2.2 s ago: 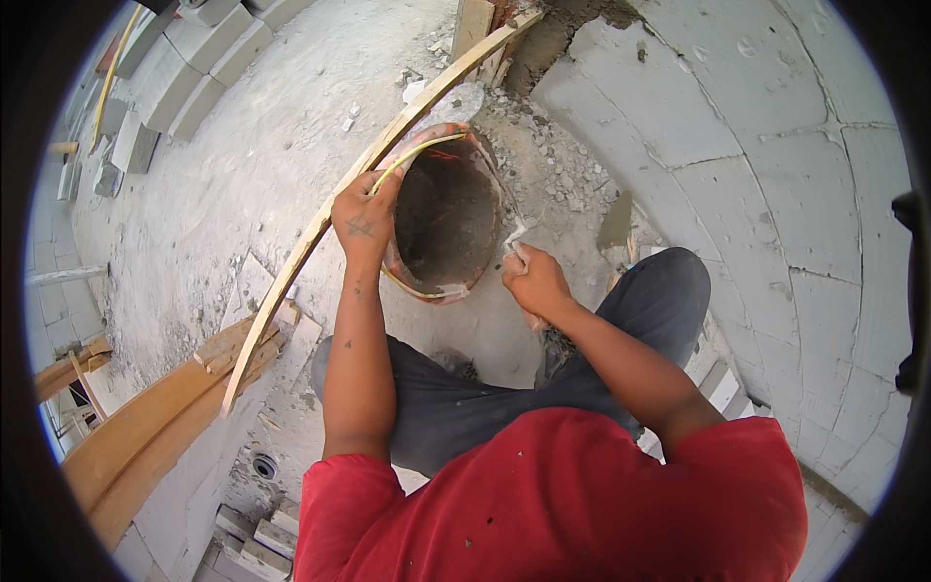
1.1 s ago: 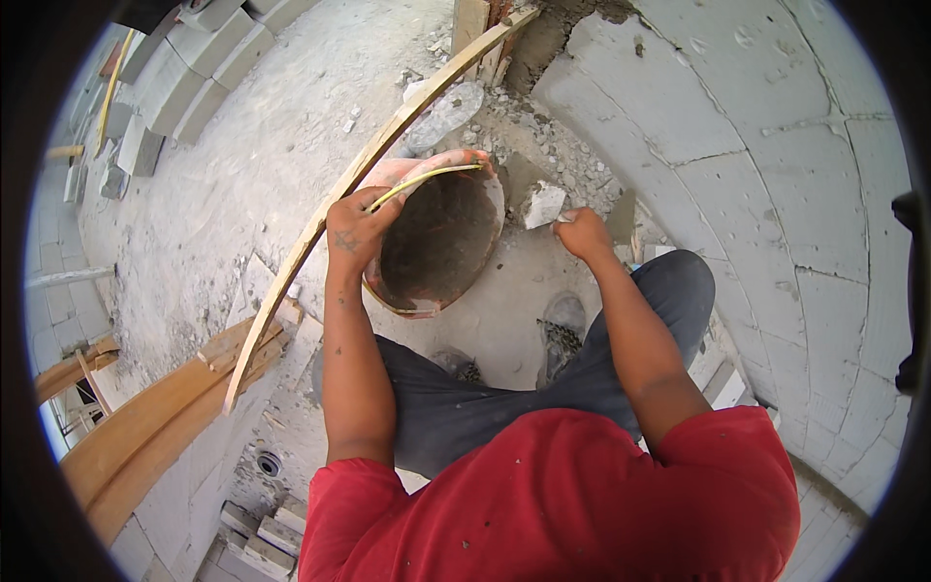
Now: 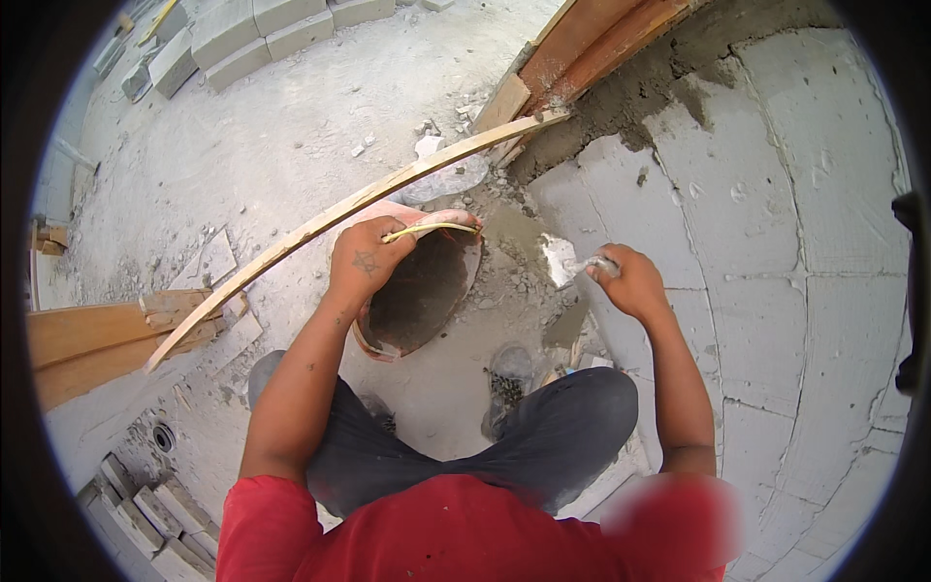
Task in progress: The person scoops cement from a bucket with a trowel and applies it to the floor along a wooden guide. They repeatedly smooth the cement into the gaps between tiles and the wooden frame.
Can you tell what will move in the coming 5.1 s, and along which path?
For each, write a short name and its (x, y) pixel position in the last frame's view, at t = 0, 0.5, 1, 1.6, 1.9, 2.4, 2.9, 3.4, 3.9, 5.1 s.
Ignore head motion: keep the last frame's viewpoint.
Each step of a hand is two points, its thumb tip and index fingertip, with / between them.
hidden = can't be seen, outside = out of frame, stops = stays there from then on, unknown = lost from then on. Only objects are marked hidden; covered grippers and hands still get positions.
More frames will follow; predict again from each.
orange cement bucket with yellow handle: (416, 284) (410, 286) (404, 285) (396, 286) (398, 287) (398, 290) (405, 284) (400, 281) (389, 278) (400, 282)
square-bladed trowel with wooden handle: (553, 258) (538, 272) (662, 239) (594, 250) (547, 259) (461, 278) (432, 301) (417, 311) (425, 269) (388, 273)
left hand: (411, 239)/(400, 239) (402, 231)/(390, 229) (402, 221)/(389, 216) (385, 224)/(378, 213) (388, 224)/(376, 213) (399, 227)/(384, 219) (394, 237)/(382, 232) (386, 235)/(375, 229) (367, 230)/(356, 224) (377, 237)/(366, 234)
right hand: (588, 271)/(598, 260) (582, 282)/(584, 267) (664, 280)/(657, 252) (622, 284)/(627, 284) (587, 296)/(590, 289) (513, 303)/(518, 287) (473, 296)/(471, 279) (458, 314)/(459, 300) (472, 281)/(477, 263) (432, 300)/(422, 284)

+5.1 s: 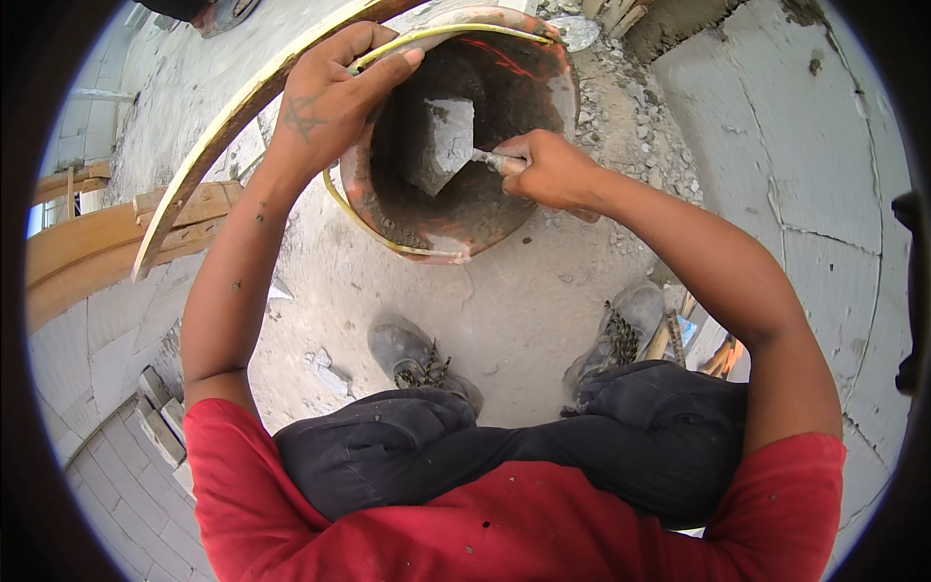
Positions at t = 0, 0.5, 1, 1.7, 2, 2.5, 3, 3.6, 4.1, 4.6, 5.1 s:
square-bladed trowel with wooden handle: (451, 141) (502, 165) (598, 170) (821, 58) hidden (784, 44) (822, 34) hidden hidden hidden hidden
left hand: (415, 59)/(403, 63) (418, 49)/(406, 51) (405, 42)/(390, 51) stops
right hand: (513, 184)/(501, 162) (559, 216)/(546, 205) (637, 245)/(635, 232) (824, 112)/(809, 113) (879, 137)/(865, 140) (770, 98)/(763, 97) (816, 85)/(813, 100) unknown

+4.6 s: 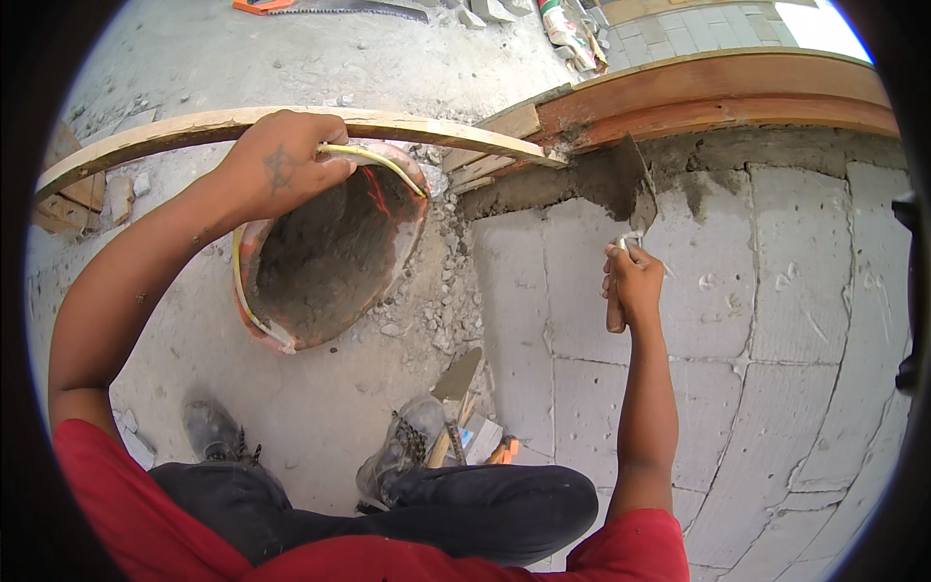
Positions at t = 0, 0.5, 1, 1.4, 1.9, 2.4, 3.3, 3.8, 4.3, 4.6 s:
square-bladed trowel with wooden handle: (636, 211) (699, 220) (565, 239) (558, 240) (589, 260) (544, 230) (588, 239) (640, 232) (697, 252) (619, 233)
right hand: (612, 245)/(607, 250) (668, 258)/(662, 259) (533, 275)/(528, 265) (533, 273)/(527, 268) (571, 290)/(562, 290) (519, 264)/(516, 270) (560, 268)/(556, 271) (619, 264)/(613, 273) (662, 283)/(656, 276) (607, 262)/(596, 263)

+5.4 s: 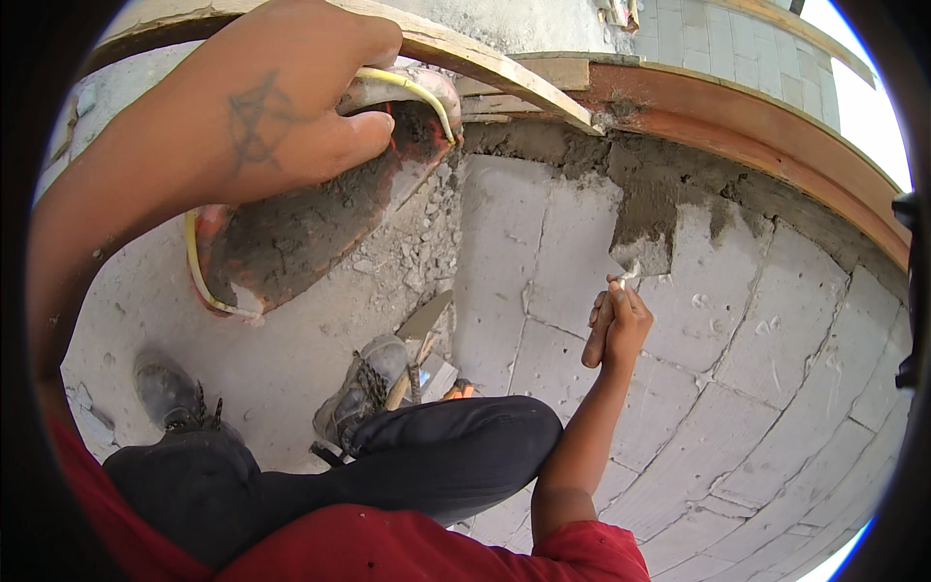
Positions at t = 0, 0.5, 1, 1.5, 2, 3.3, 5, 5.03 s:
square-bladed trowel with wooden handle: (640, 249) (653, 219) (674, 233) (628, 218) (640, 205) (625, 201) (621, 215) (619, 214)
left hand: (352, 122)/(357, 71) (364, 107)/(359, 61) (365, 110)/(359, 63) (367, 105)/(354, 63) (362, 107)/(350, 66) (366, 111)/(354, 68) (355, 109)/(352, 62) (358, 108)/(355, 58)
right hand: (613, 284)/(604, 282) (627, 249)/(618, 255) (640, 260)/(631, 264) (592, 247)/(585, 252) (608, 225)/(603, 238) (595, 225)/(585, 235) (596, 246)/(589, 251) (592, 246)/(585, 251)

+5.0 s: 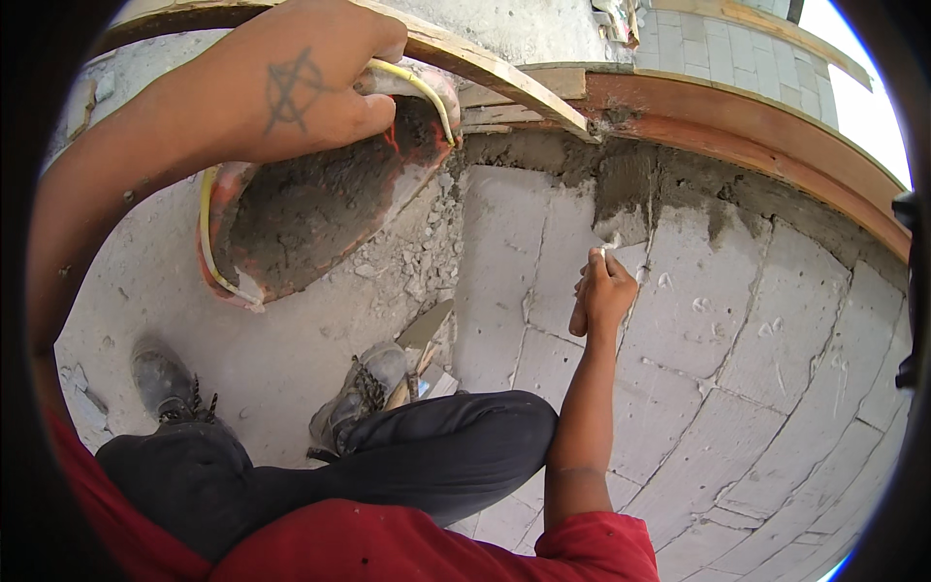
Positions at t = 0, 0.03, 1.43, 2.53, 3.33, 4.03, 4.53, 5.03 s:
square-bladed trowel with wooden handle: (620, 221) (617, 221) (702, 255) (631, 271) (616, 246) (630, 234) (636, 273) (638, 274)
right hand: (595, 252)/(588, 258) (591, 252)/(584, 258) (668, 272)/(655, 284) (613, 300)/(601, 306) (599, 270)/(588, 281) (620, 257)/(607, 271) (627, 302)/(613, 314) (627, 298)/(612, 316)

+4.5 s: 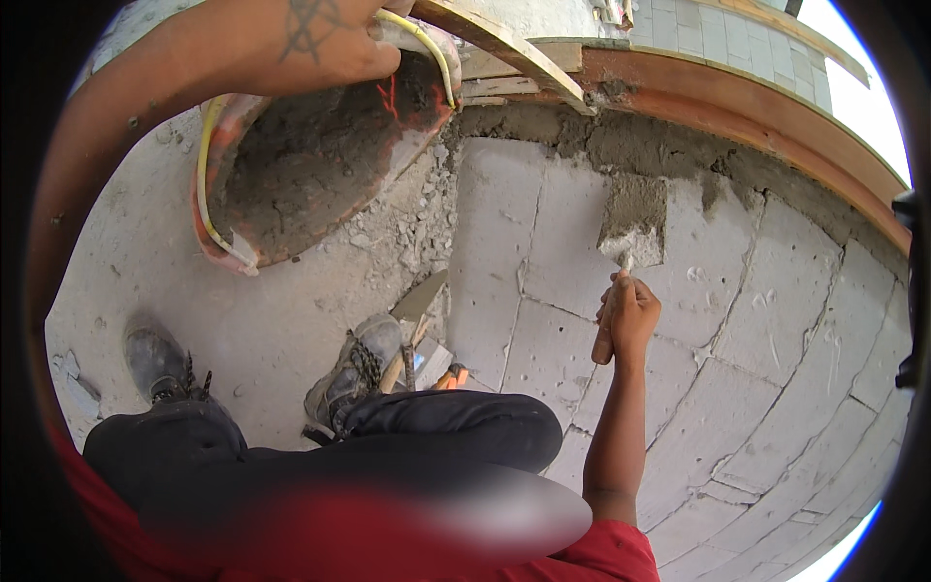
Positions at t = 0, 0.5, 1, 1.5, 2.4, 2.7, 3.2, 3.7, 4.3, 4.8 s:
orange cement bucket with yellow handle: (321, 151) (325, 150) (324, 153) (325, 154) (344, 143) (341, 141) (332, 141) (329, 143) (326, 152) (327, 153)
square-bladed trowel with wooden handle: (631, 242) (633, 243) (608, 180) (594, 273) (519, 222) (533, 225) (550, 79) (473, 259) (603, 126) (563, 84)
left hand: (383, 64)/(369, 25) (383, 65)/(369, 18) (370, 53)/(365, 17) (373, 52)/(368, 16) (354, 50)/(345, 17) (364, 53)/(356, 15) (359, 52)/(354, 18) (366, 53)/(355, 23) (370, 56)/(364, 25) (375, 56)/(367, 24)
right hand: (623, 270)/(609, 282) (622, 266)/(608, 284) (598, 211)/(587, 230) (587, 297)/(576, 318) (516, 281)/(512, 298) (535, 297)/(533, 297) (527, 150)/(539, 139) (495, 328)/(497, 306) (644, 148)/(632, 168) (595, 105)/(579, 100)

